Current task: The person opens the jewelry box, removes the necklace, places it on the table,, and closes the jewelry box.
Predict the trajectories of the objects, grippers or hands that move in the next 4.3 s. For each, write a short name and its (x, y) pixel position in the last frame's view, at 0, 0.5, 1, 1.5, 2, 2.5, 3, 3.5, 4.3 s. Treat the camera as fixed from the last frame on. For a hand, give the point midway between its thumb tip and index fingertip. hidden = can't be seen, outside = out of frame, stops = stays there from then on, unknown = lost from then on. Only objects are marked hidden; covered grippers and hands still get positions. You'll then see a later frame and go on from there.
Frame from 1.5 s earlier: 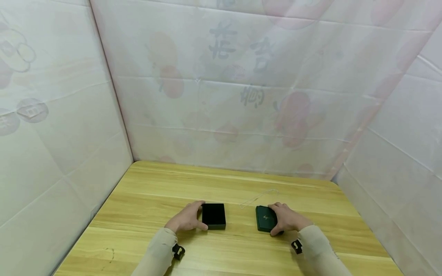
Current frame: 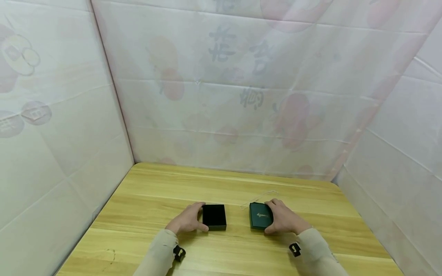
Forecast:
green jewelry box lid: (261, 216) (256, 215) (249, 212) (245, 210) (243, 210) (240, 211) (235, 211) (228, 209) (221, 212)
right hand: (271, 218) (265, 217) (258, 213) (254, 212) (252, 212) (249, 213) (244, 211) (237, 211) (228, 212)

